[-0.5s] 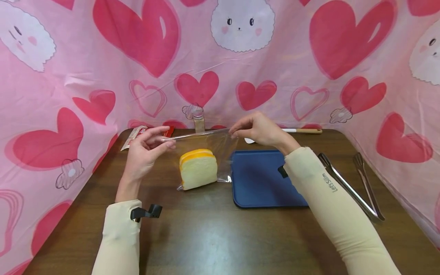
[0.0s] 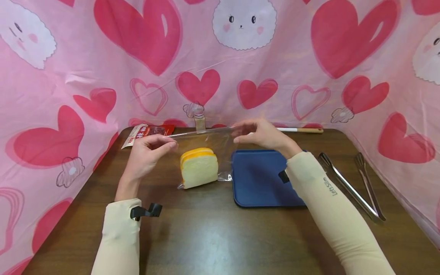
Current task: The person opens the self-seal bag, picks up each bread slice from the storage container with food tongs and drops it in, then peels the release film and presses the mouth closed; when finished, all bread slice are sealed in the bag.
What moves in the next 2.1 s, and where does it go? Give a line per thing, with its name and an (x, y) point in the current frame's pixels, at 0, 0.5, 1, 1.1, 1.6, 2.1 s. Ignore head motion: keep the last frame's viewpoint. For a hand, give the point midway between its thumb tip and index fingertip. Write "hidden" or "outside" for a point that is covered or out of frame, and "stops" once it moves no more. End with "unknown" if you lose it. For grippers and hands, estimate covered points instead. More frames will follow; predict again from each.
left hand: (173, 144) (176, 160) (173, 162) (172, 160) (169, 159) unknown
right hand: (232, 139) (228, 161) (229, 158) (229, 158) (225, 165) unknown

